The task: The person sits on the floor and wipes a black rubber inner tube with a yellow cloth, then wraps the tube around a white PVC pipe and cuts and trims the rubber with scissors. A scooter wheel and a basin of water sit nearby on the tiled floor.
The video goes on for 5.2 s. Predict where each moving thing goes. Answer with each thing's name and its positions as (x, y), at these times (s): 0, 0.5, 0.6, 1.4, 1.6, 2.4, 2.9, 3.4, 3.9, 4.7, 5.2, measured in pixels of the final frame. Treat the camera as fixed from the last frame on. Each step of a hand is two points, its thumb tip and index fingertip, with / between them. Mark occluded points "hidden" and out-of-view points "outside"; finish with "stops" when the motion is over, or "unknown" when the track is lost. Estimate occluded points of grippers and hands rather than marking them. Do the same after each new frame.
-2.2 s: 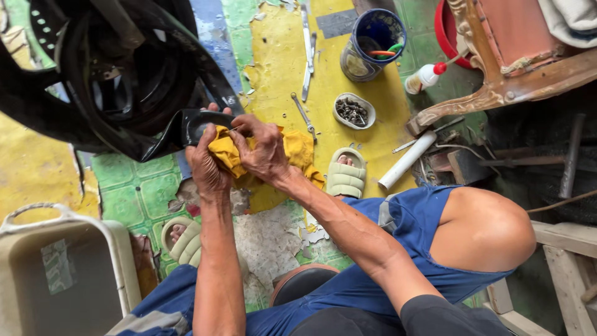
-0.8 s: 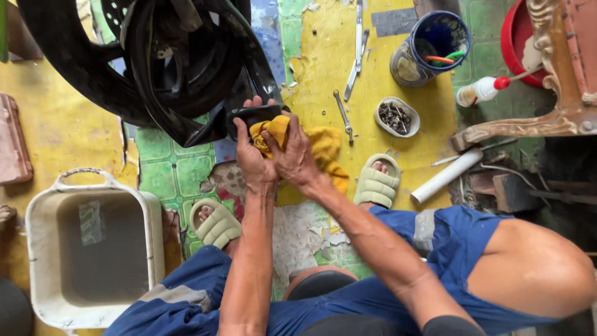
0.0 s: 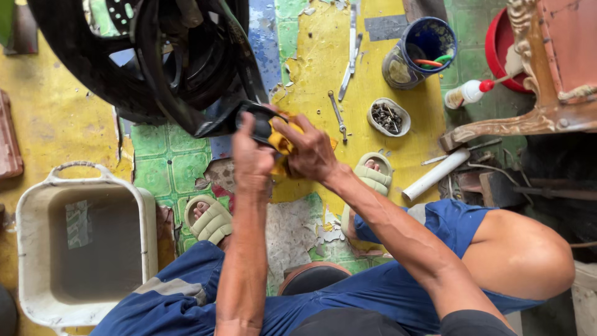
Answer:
black rubber inner tube: (250, 116) (232, 110) (215, 106) (258, 123) (252, 119) (247, 122) (241, 114) (217, 114) (201, 117) (222, 106) (235, 117)
yellow cloth: (287, 138) (283, 127) (264, 131) (310, 130) (325, 127) (288, 143) (304, 140) (283, 145) (277, 140) (310, 156) (283, 151)
left hand: (244, 111)/(262, 105) (217, 104)/(235, 93) (240, 110)/(252, 95) (233, 113)/(254, 103) (220, 111)/(242, 100) (221, 112)/(242, 103) (226, 113)/(249, 103) (229, 111)/(248, 103) (244, 119)/(252, 107) (224, 110)/(242, 101) (212, 108)/(234, 100)
right hand: (290, 151)/(280, 126) (282, 104)/(292, 78) (242, 121)/(263, 81) (324, 67)/(321, 99) (334, 89)/(354, 75) (298, 157)/(279, 129) (276, 148)/(259, 119) (259, 134)/(247, 101) (256, 126)/(239, 94) (260, 137)/(253, 109) (283, 127)/(282, 101)

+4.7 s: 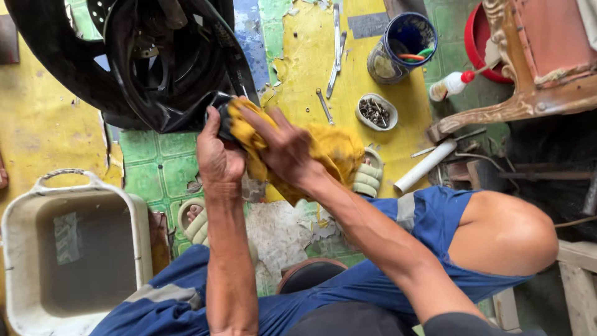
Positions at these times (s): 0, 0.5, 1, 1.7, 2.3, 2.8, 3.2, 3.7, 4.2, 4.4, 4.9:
black rubber inner tube: (210, 105) (224, 116) (235, 118) (239, 117) (237, 120) (227, 114) (231, 110) (232, 113) (237, 116) (239, 116) (236, 122)
yellow cloth: (298, 149) (271, 144) (288, 157) (288, 147) (283, 152) (288, 156) (295, 149) (289, 166) (285, 173) (283, 171) (279, 180)
left hand: (212, 109)/(229, 100) (200, 108)/(222, 99) (203, 107)/(224, 99) (212, 106)/(232, 99) (204, 108)/(226, 99) (187, 103)/(218, 90) (191, 103)/(229, 84) (192, 109)/(230, 99) (205, 109)/(234, 102) (207, 109)/(236, 107) (214, 112)/(238, 131)
right hand: (249, 134)/(241, 106) (270, 121)/(267, 95) (282, 157)/(279, 125) (290, 132)/(288, 101) (284, 162)/(277, 136) (285, 129)/(280, 119) (300, 129)/(301, 111) (264, 149)/(264, 118) (265, 136)/(269, 120) (267, 136)/(271, 123) (260, 143)/(263, 129)

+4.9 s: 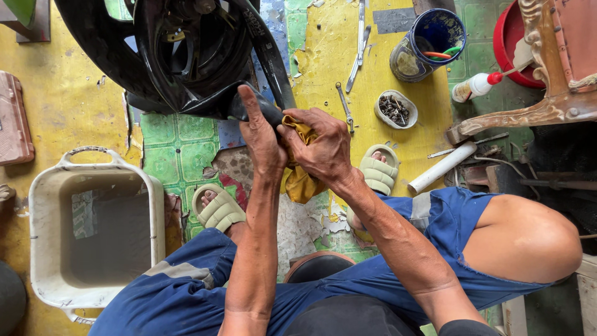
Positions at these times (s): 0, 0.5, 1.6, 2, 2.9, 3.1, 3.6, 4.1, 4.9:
black rubber inner tube: (261, 106) (240, 105) (242, 107) (242, 109) (242, 107) (263, 108) (188, 95) (252, 90) (248, 85)
yellow cloth: (300, 166) (302, 171) (300, 169) (297, 172) (298, 170) (302, 164) (263, 96) (288, 136) (285, 118)
left hand: (241, 95)/(262, 116) (248, 92)/(267, 117) (254, 90)/(275, 99) (257, 94)/(267, 125) (253, 94)/(269, 100) (234, 96)/(256, 90) (249, 102)/(263, 87) (241, 95)/(269, 78) (232, 90)/(257, 63)
right hand: (284, 128)/(288, 114) (284, 127)/(287, 119) (287, 127)/(288, 117) (281, 132)/(285, 119) (285, 130)/(287, 121) (291, 136)/(298, 123) (266, 114)/(273, 68) (293, 144)/(302, 132) (271, 163)/(278, 108)

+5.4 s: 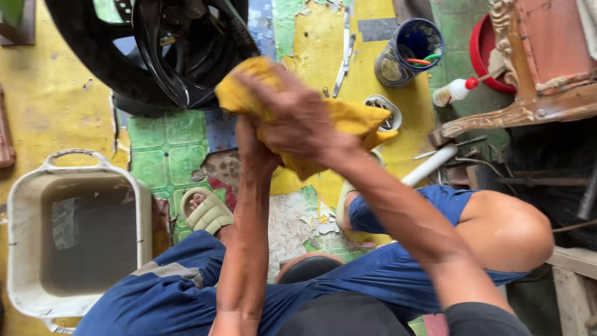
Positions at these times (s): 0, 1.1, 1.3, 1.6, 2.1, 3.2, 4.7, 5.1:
black rubber inner tube: (198, 97) (250, 102) (266, 109) (245, 91) (205, 99) (261, 94) (250, 93) (226, 87)
yellow cloth: (294, 117) (282, 147) (312, 165) (284, 143) (267, 136) (296, 128) (282, 138) (299, 131)
left hand: (243, 96)/(263, 82) (226, 99)/(252, 78) (242, 97)/(266, 81) (238, 98)/(261, 81) (232, 97)/(257, 81) (252, 98)/(274, 89) (228, 94)/(257, 79) (282, 109)/(290, 101)
right hand: (262, 119)/(253, 72) (278, 150)/(277, 120) (295, 136)/(298, 111) (274, 140)/(270, 110) (261, 129)/(244, 88) (298, 150)/(297, 117) (283, 152)/(283, 119) (279, 100)/(284, 59)

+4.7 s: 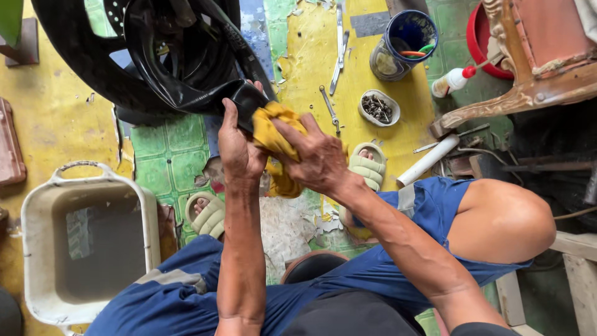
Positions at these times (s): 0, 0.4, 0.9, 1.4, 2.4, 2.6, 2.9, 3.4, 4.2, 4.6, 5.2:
black rubber inner tube: (243, 98) (219, 93) (247, 127) (255, 96) (208, 100) (223, 88) (247, 99) (228, 87) (195, 96) (239, 108) (222, 109)
yellow cloth: (276, 140) (291, 132) (260, 102) (314, 88) (296, 157) (271, 152) (279, 155) (253, 138) (238, 124) (307, 161) (289, 144)
left hand: (221, 100)/(249, 84) (275, 112)/(282, 103) (306, 136)/(310, 123) (277, 114)/(286, 99) (232, 98)/(261, 86) (221, 100)/(251, 85) (214, 93)/(250, 77) (201, 99)/(236, 79) (221, 99)/(237, 84) (200, 94)/(216, 79) (185, 96)/(201, 80)
right hand: (278, 153)/(276, 121) (268, 103)/(271, 62) (200, 73)/(197, 41) outside (263, 112)/(261, 76) (257, 142)/(238, 104) (288, 163)/(280, 135) (262, 158)/(240, 114) (243, 135)/(232, 94) (299, 137)/(294, 108) (310, 134)/(318, 96)

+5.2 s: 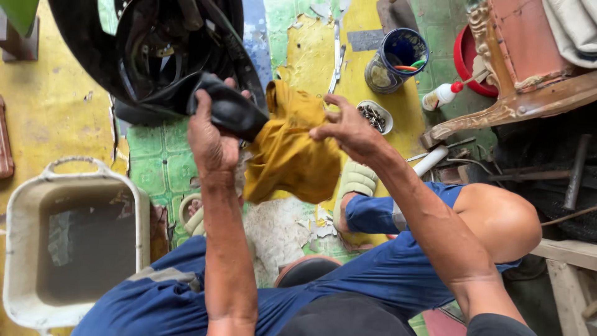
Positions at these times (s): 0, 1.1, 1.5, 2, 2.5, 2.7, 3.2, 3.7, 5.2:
black rubber inner tube: (229, 107) (230, 99) (240, 109) (242, 107) (219, 95) (237, 107) (212, 94) (240, 105) (242, 105)
yellow cloth: (291, 145) (287, 143) (293, 152) (281, 142) (275, 128) (274, 148) (254, 110) (287, 153) (295, 167)
left hand: (195, 92)/(210, 78) (246, 101)/(261, 98) (205, 96)/(225, 83) (221, 100)/(237, 89) (225, 100)/(242, 90) (213, 101)/(230, 90) (221, 95)/(241, 86) (205, 95)/(228, 80) (244, 100)/(254, 96)
right hand: (313, 134)/(320, 100) (283, 122)/(265, 102) (316, 140)/(302, 122) (273, 144)/(267, 113) (256, 128)/(249, 97) (275, 148)/(261, 124) (249, 129)/(245, 96) (273, 145)/(283, 102) (276, 126)/(274, 114)

